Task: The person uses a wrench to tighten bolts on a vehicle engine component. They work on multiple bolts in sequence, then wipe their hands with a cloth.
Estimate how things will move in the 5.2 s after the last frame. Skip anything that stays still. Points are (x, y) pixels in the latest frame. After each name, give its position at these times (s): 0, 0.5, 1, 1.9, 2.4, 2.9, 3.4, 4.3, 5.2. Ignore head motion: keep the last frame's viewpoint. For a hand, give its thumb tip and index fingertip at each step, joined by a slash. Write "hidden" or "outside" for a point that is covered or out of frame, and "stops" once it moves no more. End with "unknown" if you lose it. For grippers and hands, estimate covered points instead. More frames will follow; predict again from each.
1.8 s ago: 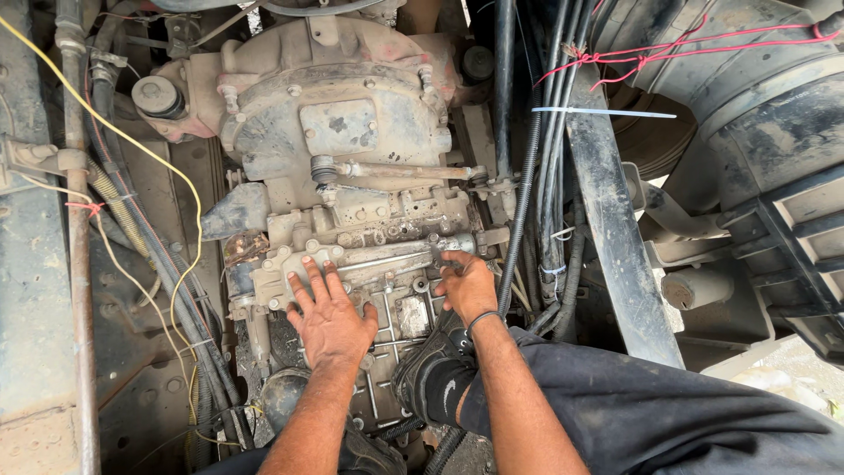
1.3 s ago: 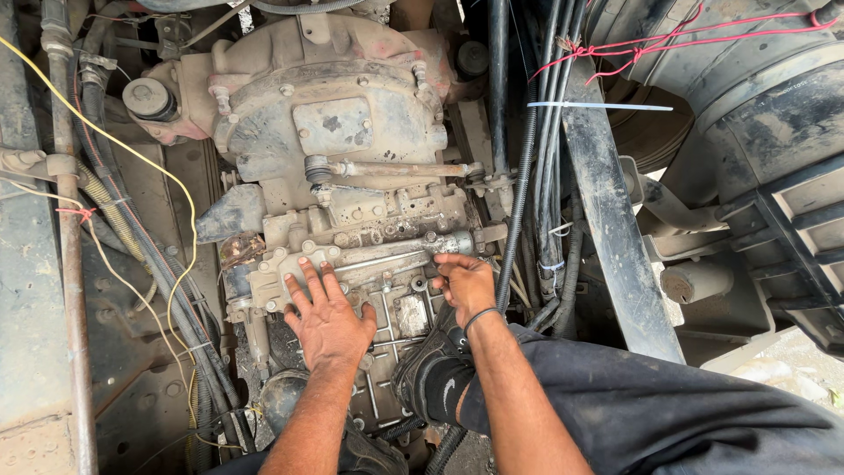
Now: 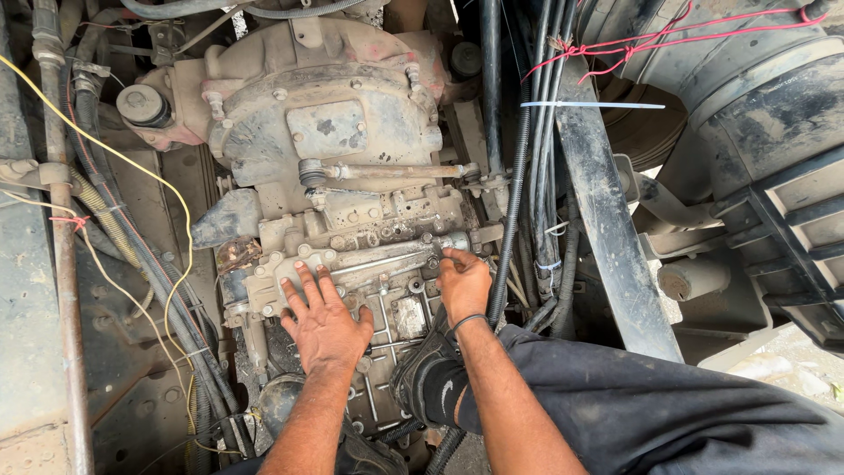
right hand: (445, 263)/(445, 252) (450, 265)/(453, 252) (440, 269)/(440, 264) (462, 268)/(462, 260) (454, 265)/(451, 257) (458, 260)/(455, 255) (456, 261)/(452, 256) (459, 250)/(454, 243) (460, 260)/(460, 252)

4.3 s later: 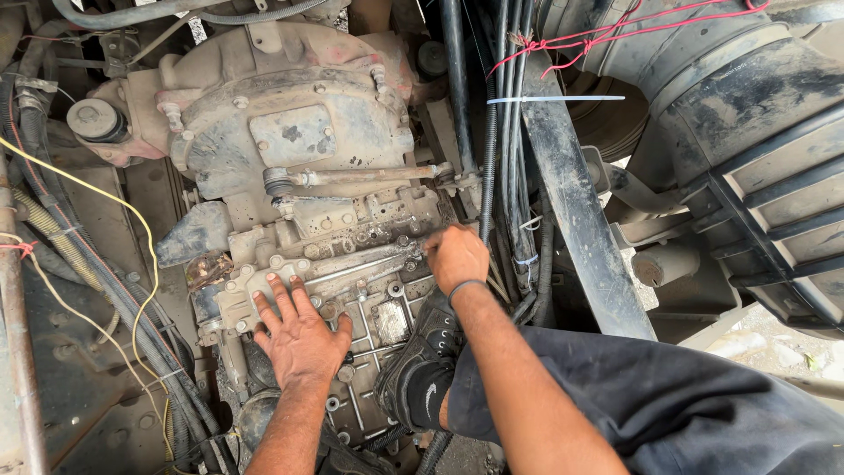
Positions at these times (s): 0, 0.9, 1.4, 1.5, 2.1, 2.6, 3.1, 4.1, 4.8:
right hand: (434, 252)/(429, 245) (435, 262)/(434, 254) (431, 263)/(429, 261) (432, 264)/(430, 263) (430, 258)/(427, 257) (438, 258)/(426, 255) (431, 267)/(430, 270) (434, 258)/(433, 252) (448, 247)/(452, 229)

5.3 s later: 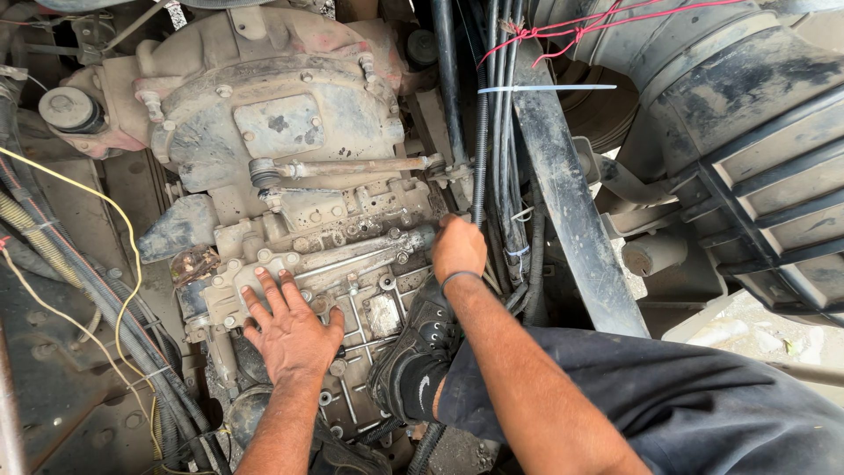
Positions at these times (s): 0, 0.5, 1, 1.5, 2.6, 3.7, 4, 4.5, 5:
small metal wrench: (426, 239) (421, 236) (430, 229) (418, 231) (447, 244) (445, 230) (445, 226) (433, 228) (426, 234)
right hand: (443, 234)/(442, 224) (439, 223)/(432, 220) (442, 217)/(436, 218) (433, 229)/(425, 229) (466, 245)/(456, 247) (504, 167)/(508, 141) (461, 202)/(456, 186) (445, 214)/(441, 209) (439, 222)/(437, 208)

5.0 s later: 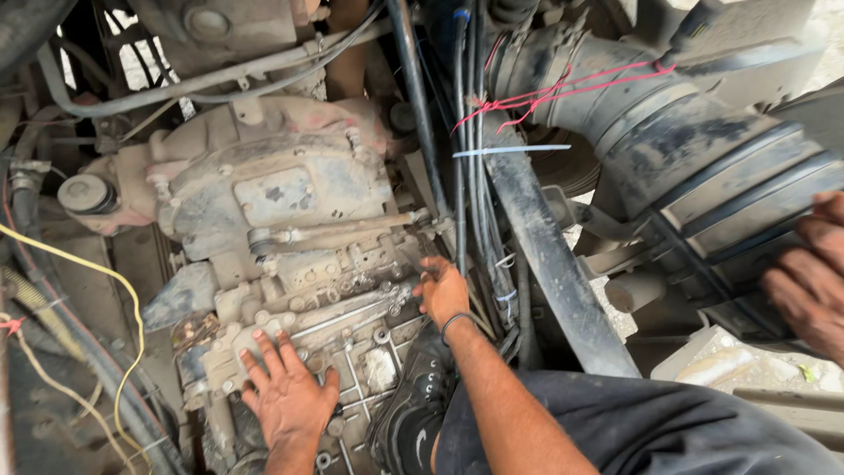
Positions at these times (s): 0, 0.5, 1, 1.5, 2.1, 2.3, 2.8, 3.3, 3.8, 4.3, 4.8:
small metal wrench: (414, 286) (404, 286) (400, 287) (400, 288) (404, 289) (402, 290) (392, 295) (384, 305) (403, 296) (409, 290) (405, 285)
right hand: (425, 275)/(423, 261) (416, 285)/(408, 281) (413, 289)/(407, 284) (412, 295)/(406, 285) (427, 299)/(417, 292) (422, 305)/(414, 296) (409, 301)/(404, 302) (386, 318)/(382, 317) (412, 301)/(408, 298) (417, 287)/(424, 284) (416, 276)/(414, 276)

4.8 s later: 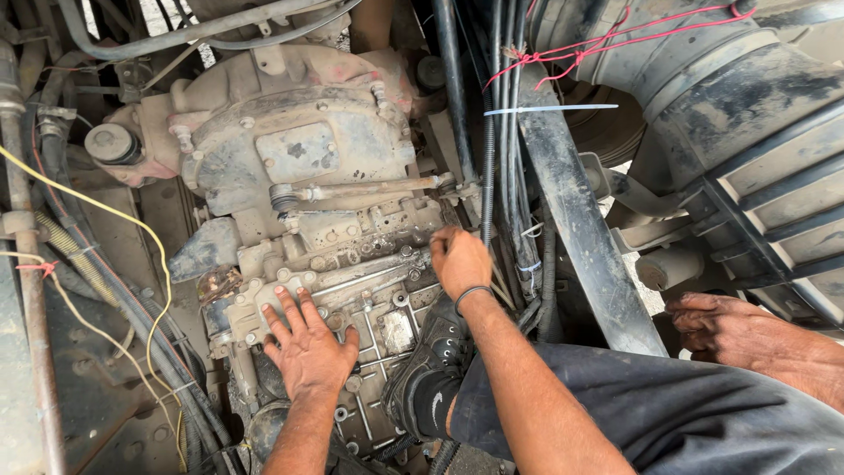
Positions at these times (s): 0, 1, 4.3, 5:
small metal wrench: (426, 251) (427, 254) (415, 256) (391, 283)
right hand: (438, 242)/(435, 241) (441, 254)/(437, 255) (421, 271)/(418, 267) (412, 279)/(403, 272)

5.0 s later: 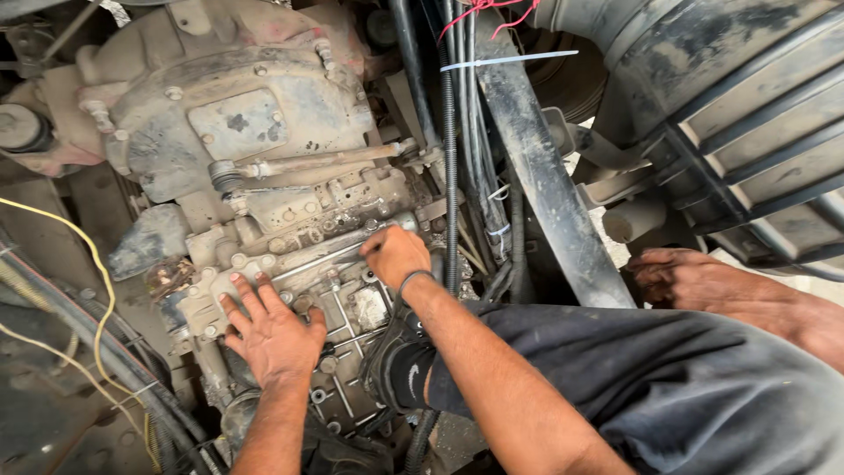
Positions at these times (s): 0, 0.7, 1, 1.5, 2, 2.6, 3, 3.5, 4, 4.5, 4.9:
small metal wrench: (353, 260) (354, 258) (380, 258) (378, 267) (374, 255) (370, 259) (338, 285) (344, 276) (368, 261) (364, 270) (340, 285)
right hand: (376, 253)/(365, 247) (372, 253)/(368, 249) (389, 253)/(397, 254) (393, 260)/(385, 263) (396, 247)/(385, 246) (382, 249)/(377, 248) (342, 276)/(337, 279) (354, 268)/(345, 269) (385, 255)/(378, 251) (375, 261)/(366, 260) (351, 284)/(337, 288)

